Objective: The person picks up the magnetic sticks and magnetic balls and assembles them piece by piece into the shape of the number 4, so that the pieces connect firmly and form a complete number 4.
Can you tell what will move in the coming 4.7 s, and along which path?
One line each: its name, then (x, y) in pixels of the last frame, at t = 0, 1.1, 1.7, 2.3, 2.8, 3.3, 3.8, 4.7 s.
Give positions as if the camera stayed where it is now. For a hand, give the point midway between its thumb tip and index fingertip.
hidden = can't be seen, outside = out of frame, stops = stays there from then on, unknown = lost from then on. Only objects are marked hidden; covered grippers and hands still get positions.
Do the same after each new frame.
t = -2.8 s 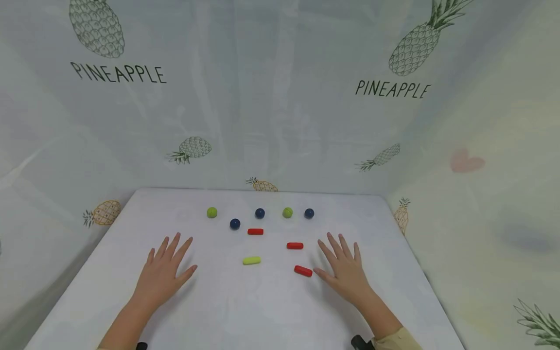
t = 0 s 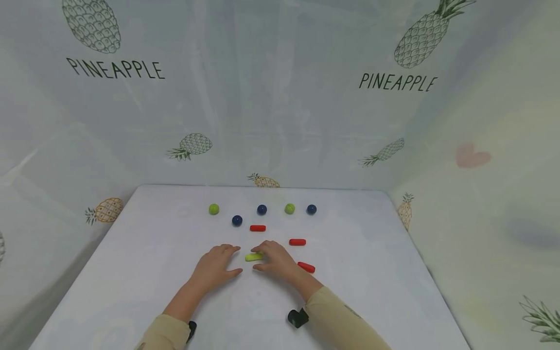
yellow-green magnetic stick: (254, 257) (251, 257) (242, 243) (231, 241) (223, 235) (218, 234) stops
left hand: (239, 264) (235, 262) (220, 246) (208, 230) (205, 221) (206, 214) (209, 208) (213, 210)
right hand: (252, 263) (246, 262) (237, 247) (225, 243) (219, 235) (215, 232) stops

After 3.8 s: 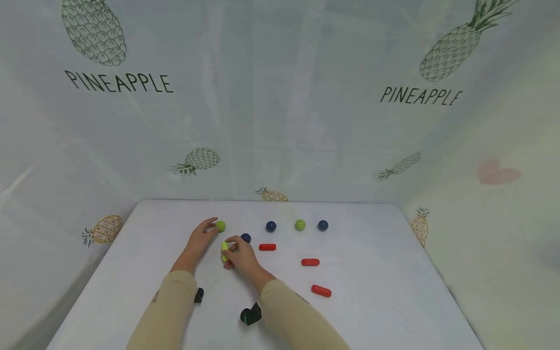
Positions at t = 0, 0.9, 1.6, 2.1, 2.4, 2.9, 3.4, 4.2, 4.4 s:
left hand: (215, 225) (220, 227) (222, 232) stops
right hand: (222, 251) (221, 251) (222, 250) (223, 250) (222, 250) (222, 250) (222, 250) (229, 255) (235, 251)

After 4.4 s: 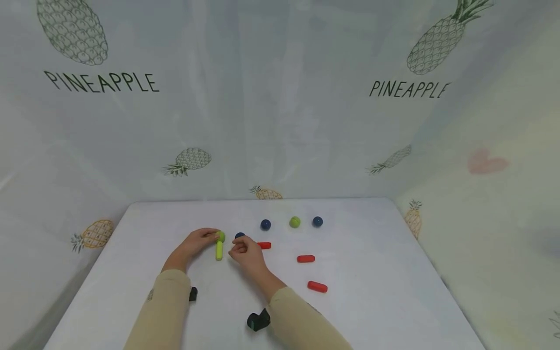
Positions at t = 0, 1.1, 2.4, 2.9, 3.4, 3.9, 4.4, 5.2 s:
green magnetic ball: (295, 222) (295, 222) (294, 221) (295, 221) (293, 220) (291, 220) (287, 222) (276, 235)
right hand: (229, 251) (266, 231) (289, 223) (294, 221) (294, 221) (291, 220) (287, 221) (277, 235)

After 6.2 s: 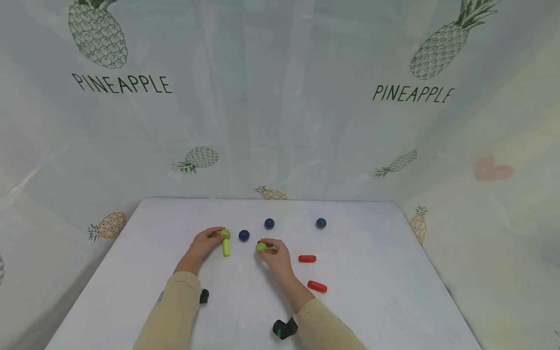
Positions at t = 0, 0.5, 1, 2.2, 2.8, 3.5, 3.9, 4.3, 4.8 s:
green magnetic ball: (261, 248) (249, 254) (239, 257) (232, 259) stops
left hand: (223, 235) (223, 235) (222, 235) (222, 234) (222, 234) (222, 234) (220, 235) (216, 239) (221, 250)
right hand: (259, 249) (247, 256) (236, 258) (229, 263) (227, 261) (226, 261) (235, 259) (246, 253) (254, 247)

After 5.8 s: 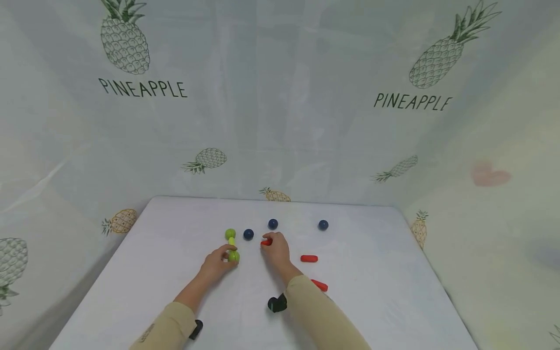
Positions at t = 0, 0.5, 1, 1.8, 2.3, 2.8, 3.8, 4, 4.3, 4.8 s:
yellow-green magnetic stick: (232, 244) (232, 245) (231, 249) (233, 256) stops
green magnetic ball: (234, 257) (233, 256) (234, 261) (236, 269) stops
red magnetic stick: (267, 242) (267, 243) (266, 245) (254, 260) (252, 266) stops
left hand: (235, 260) (235, 260) (234, 265) (236, 273) stops
right hand: (263, 245) (264, 248) (262, 250) (248, 265) (246, 271) (246, 273) (248, 264) (250, 258) (251, 249) (252, 242)

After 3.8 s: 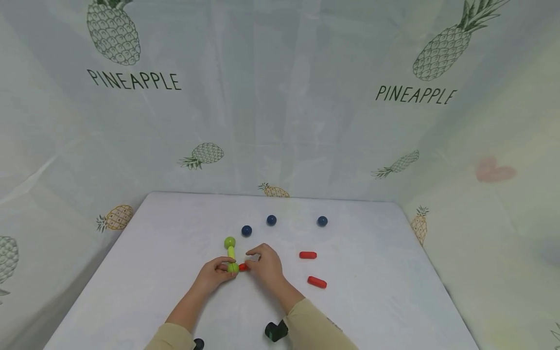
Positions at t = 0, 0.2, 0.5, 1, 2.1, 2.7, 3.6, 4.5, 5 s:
dark blue magnetic ball: (247, 230) (247, 230) (247, 230) (247, 230) (249, 234) (250, 237) (255, 246) (263, 255) (264, 258)
right hand: (245, 262) (248, 255) (248, 247) (250, 240) (245, 240) (243, 240) (250, 250) (260, 260) (261, 263)

